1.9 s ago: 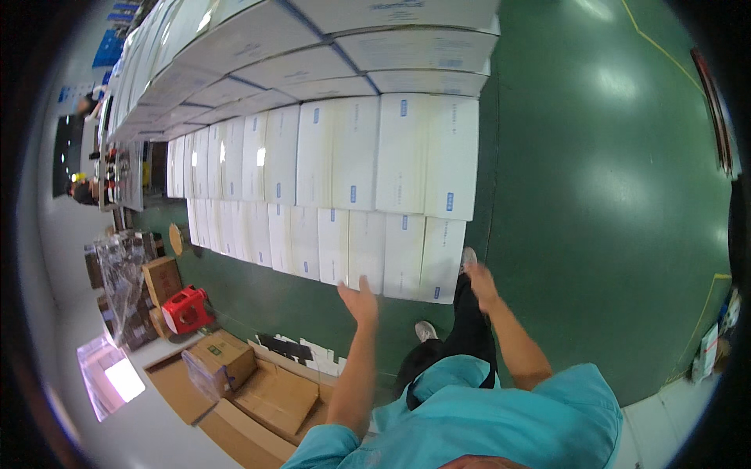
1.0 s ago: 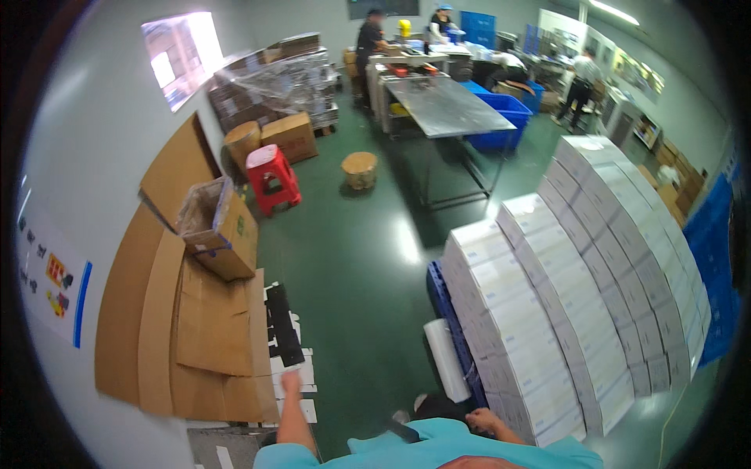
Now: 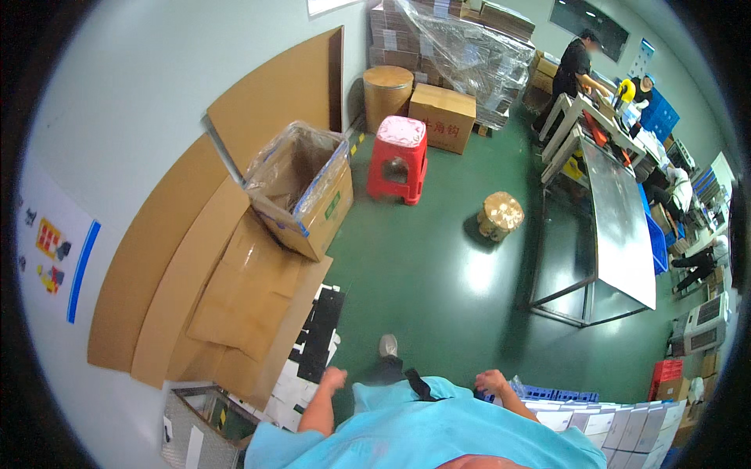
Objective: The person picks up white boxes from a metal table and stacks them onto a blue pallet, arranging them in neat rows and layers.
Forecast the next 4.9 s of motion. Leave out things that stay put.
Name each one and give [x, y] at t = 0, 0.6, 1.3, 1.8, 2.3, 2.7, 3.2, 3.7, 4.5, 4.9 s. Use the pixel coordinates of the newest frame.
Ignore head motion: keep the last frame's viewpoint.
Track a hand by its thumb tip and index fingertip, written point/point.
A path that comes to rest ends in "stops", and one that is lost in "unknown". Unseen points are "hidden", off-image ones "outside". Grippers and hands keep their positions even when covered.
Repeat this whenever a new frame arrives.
left hand: [345, 375]/[344, 380] [336, 292]/[335, 298] [359, 262]/[362, 269] [348, 217]/[354, 221] [342, 194]/[338, 203] [406, 153]/[405, 158] [439, 153]/[436, 152] [528, 127]/[526, 129] [542, 132]/[538, 136] [533, 138]/[529, 141]
right hand: [475, 381]/[473, 386] [458, 279]/[460, 286] [430, 179]/[433, 183] [413, 146]/[415, 151] [459, 192]/[458, 197] [455, 234]/[454, 243] [510, 209]/[507, 216] [532, 189]/[530, 195] [619, 168]/[621, 172] [621, 174]/[632, 185]

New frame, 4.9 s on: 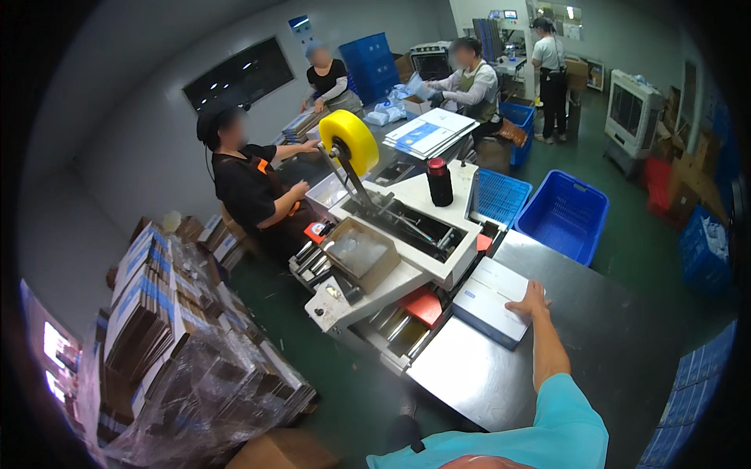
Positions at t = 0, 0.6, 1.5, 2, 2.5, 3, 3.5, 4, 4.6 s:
white box with blue sides: [495, 301] [483, 350] [508, 352] [583, 385] [616, 401] [636, 414] stops
left hand: [368, 448]/[370, 452] [422, 352]/[427, 347] [495, 347]/[497, 345] [566, 390]/[558, 375] [607, 400]/[603, 379] [649, 443]/[664, 425] unknown
right hand: [509, 308]/[533, 283] [485, 426]/[495, 429] outside outside outside outside unknown

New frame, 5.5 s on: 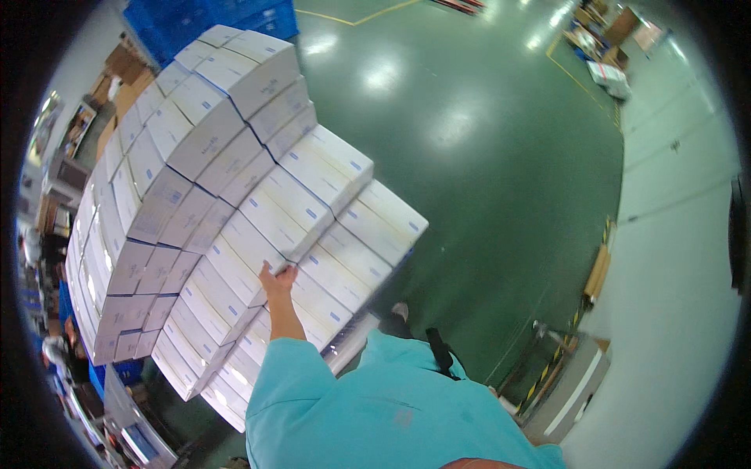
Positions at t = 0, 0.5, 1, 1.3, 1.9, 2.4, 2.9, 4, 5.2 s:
left hand: [263, 261]/[280, 262] [313, 255]/[317, 254] [333, 240]/[337, 242] [383, 279]/[387, 286] [379, 282]/[376, 289] [436, 439]/[438, 436] [437, 468]/[439, 463] outside [133, 448]/[124, 447]
right hand: [469, 389]/[470, 394] [393, 173]/[398, 176] [355, 150]/[358, 167] [361, 165]/[360, 183] [397, 211]/[399, 204] [364, 350]/[366, 340] [303, 414]/[305, 404] outside/[226, 466] [151, 451]/[154, 447]

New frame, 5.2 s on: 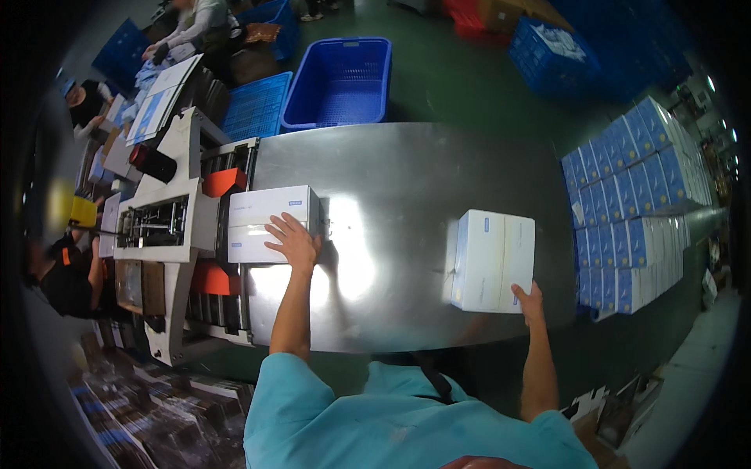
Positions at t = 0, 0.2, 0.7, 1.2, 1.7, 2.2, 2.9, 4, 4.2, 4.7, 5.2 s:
white box with blue sides: [493, 261] [485, 265] [480, 268] [527, 277] [610, 317] [636, 379] [676, 338] [684, 264] stops
white box with blue sides: [272, 224] [298, 237] [369, 266] [464, 260] [601, 300] [652, 338] [675, 315] [678, 271] stops
left hand: [318, 240]/[284, 217] [325, 273]/[317, 246] [340, 287]/[319, 264] [422, 254]/[420, 253] [582, 289]/[573, 285] [653, 321]/[648, 320] [673, 303]/[668, 306] [673, 284]/[666, 283] [674, 281]/[667, 280] [675, 277]/[668, 276] [673, 305]/[667, 307]
right hand: [513, 287]/[518, 283] [503, 297]/[507, 294] [492, 306]/[495, 300] [529, 307]/[530, 298] [607, 334]/[601, 323] [622, 399]/[618, 394] [669, 355]/[665, 351] [684, 272]/[679, 269] [684, 270]/[679, 267] [684, 267]/[679, 268] [685, 245]/[682, 242]

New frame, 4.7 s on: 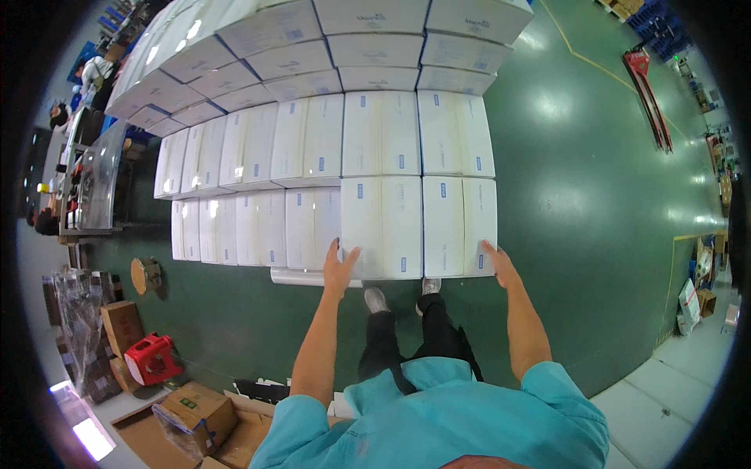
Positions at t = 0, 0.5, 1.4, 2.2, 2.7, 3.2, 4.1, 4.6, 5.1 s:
left hand: [355, 253]/[337, 243] [363, 322]/[355, 319] [358, 322]/[347, 318] [358, 268]/[331, 258] [438, 268]/[395, 238] [437, 269]/[395, 239] [363, 270]/[346, 268] [373, 255]/[351, 259] [295, 346]/[298, 348]
right hand: [485, 244]/[484, 245] [484, 181]/[499, 177] [492, 183]/[476, 189] [479, 257]/[469, 253] [485, 165]/[470, 171] [481, 162]/[466, 170] [475, 260]/[475, 253] [474, 249]/[482, 249] [423, 295]/[433, 295]

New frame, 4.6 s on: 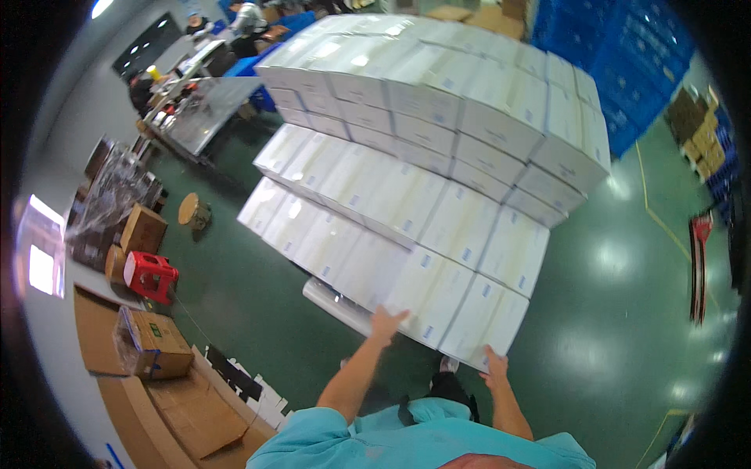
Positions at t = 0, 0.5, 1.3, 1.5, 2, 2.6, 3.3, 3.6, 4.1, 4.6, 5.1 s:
left hand: [412, 313]/[392, 308] [298, 346]/[299, 350] [328, 369]/[329, 369] [347, 357]/[347, 357] [401, 323]/[386, 310] [399, 324]/[382, 309] [265, 317]/[268, 318] [250, 376]/[255, 382] [241, 363]/[247, 364] [177, 322]/[178, 323] [168, 328]/[171, 329]
right hand: [490, 349]/[495, 354] [432, 363]/[439, 368] [524, 285]/[531, 293] [520, 283]/[529, 291] [486, 362]/[483, 360] [491, 359]/[487, 362] [385, 316]/[392, 316] [315, 305]/[327, 306] [213, 252]/[221, 251] [202, 246]/[211, 245] [172, 242]/[178, 240]

